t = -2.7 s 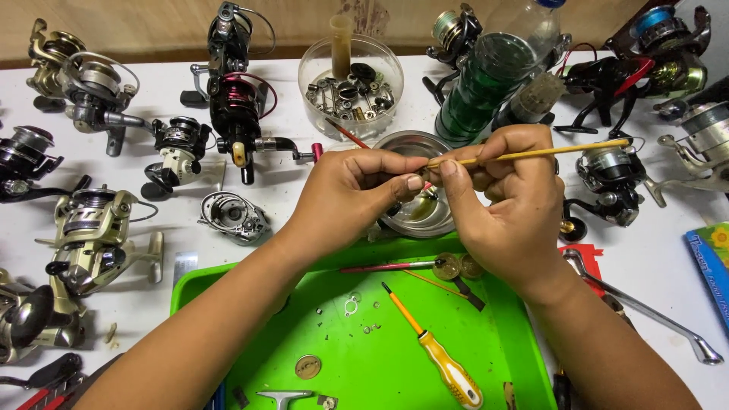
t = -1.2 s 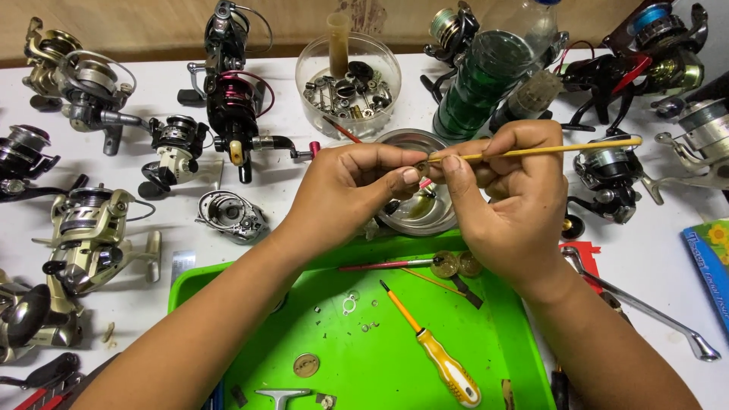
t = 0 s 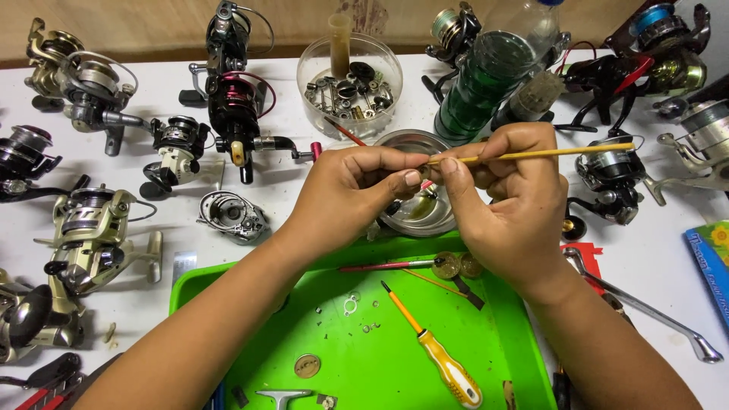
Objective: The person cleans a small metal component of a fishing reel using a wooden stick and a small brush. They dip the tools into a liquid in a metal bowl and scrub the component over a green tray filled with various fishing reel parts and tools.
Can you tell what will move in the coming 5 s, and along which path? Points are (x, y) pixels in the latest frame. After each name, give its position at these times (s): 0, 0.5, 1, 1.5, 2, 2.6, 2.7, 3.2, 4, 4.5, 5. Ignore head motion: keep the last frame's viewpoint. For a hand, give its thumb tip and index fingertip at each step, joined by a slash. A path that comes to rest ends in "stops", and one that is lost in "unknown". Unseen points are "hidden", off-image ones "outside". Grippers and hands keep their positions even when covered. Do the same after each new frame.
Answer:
thin wooden stick: (530, 154) (534, 150) (600, 131) (442, 288) (405, 403) (383, 385) stops
small metal reel component: (423, 170) (422, 167) (409, 155) (355, 116) (379, 123) (387, 133) (388, 134) (387, 134) (390, 140) (396, 146) (400, 150)
orange-red handled paintbrush: (360, 142) (360, 142) (360, 142) (360, 142) (360, 142) (360, 142) (394, 175) (463, 110) (552, 105) (563, 136) (558, 152)
left hand: (417, 176)/(425, 162) (415, 172)/(428, 155) (403, 166)/(412, 146) (351, 112)/(369, 120) (378, 135)/(381, 111) (386, 140)/(384, 122) (389, 143)/(387, 123) (389, 141)/(390, 124) (389, 148)/(393, 130) (395, 157)/(395, 138) (395, 156)/(399, 140)
right hand: (450, 163)/(488, 155) (453, 156)/(496, 150) (510, 136)/(501, 129) (431, 274)/(418, 252) (423, 402)/(445, 395) (417, 186)/(420, 179) (407, 184)/(409, 178) (443, 142)/(438, 136) (472, 127)/(475, 115) (476, 140)/(488, 133) (473, 153)/(478, 150)

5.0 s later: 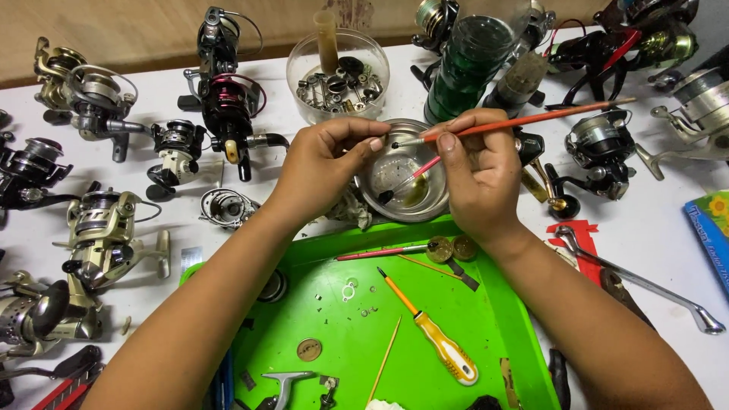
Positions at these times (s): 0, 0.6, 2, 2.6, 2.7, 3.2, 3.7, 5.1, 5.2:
orange-red handled paintbrush: (515, 122) (511, 124) (514, 132) (513, 134) (525, 141) (521, 141) (523, 137) (511, 145) (514, 144)
right hand: (450, 133)/(456, 130) (440, 134)/(446, 135) (441, 139)/(445, 137) (442, 143)/(447, 142) (446, 143)/(451, 141) (447, 144)/(449, 142) (446, 143)/(446, 141) (437, 148)/(438, 148) (442, 149)/(442, 148)

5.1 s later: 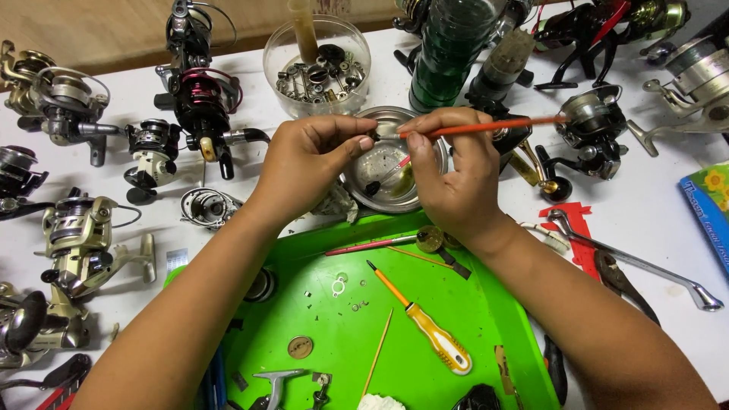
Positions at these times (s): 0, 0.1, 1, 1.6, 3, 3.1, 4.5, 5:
orange-red handled paintbrush: (481, 126) (484, 125) (486, 132) (503, 139) (489, 130) (497, 136) (486, 147) (486, 153)
right hand: (418, 134)/(418, 134) (422, 135)/(423, 135) (414, 139)/(418, 139) (422, 138)/(426, 136) (412, 140)/(414, 137) (418, 141)/(418, 136) (408, 146)/(413, 145) (402, 147)/(409, 147)

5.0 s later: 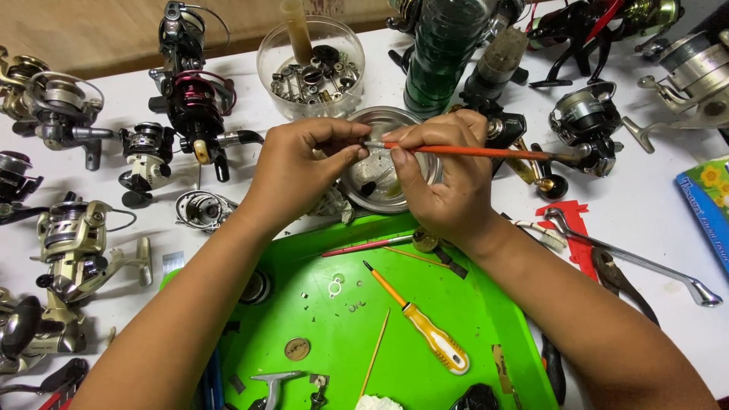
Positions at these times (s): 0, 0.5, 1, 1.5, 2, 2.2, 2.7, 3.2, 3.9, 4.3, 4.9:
orange-red handled paintbrush: (478, 151) (477, 147) (475, 149) (477, 147) (496, 134) (496, 140) (493, 129) (497, 133) (494, 137) (504, 140) (495, 144)
right hand: (395, 147)/(402, 147) (398, 149)/(403, 148) (398, 145)/(400, 147) (398, 142)/(403, 144) (418, 140)/(421, 142) (418, 139)/(424, 139) (409, 138)/(415, 139) (414, 140)/(423, 140) (412, 145)/(418, 142) (422, 139)/(430, 137) (413, 139)/(419, 140)

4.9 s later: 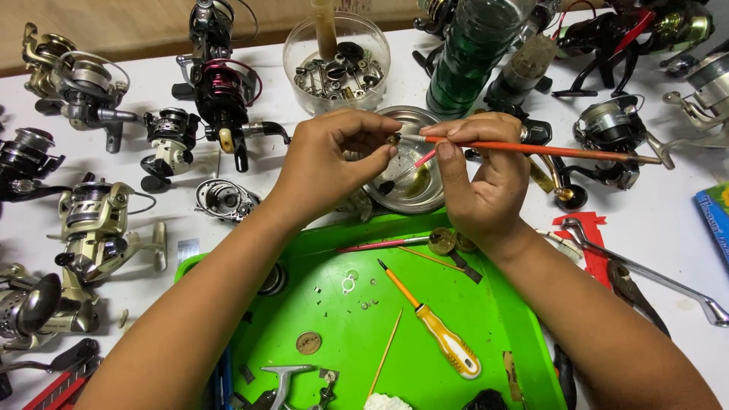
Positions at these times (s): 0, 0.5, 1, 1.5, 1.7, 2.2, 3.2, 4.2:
orange-red handled paintbrush: (529, 149) (530, 139) (525, 138) (525, 149) (538, 149) (518, 160) (519, 141) (517, 126)
right hand: (445, 140)/(450, 141) (444, 136)/(452, 134) (443, 138)/(449, 138) (436, 143)/(442, 142) (453, 139)/(458, 141) (435, 153)/(443, 150) (432, 141)/(441, 117) (430, 139)/(444, 101)

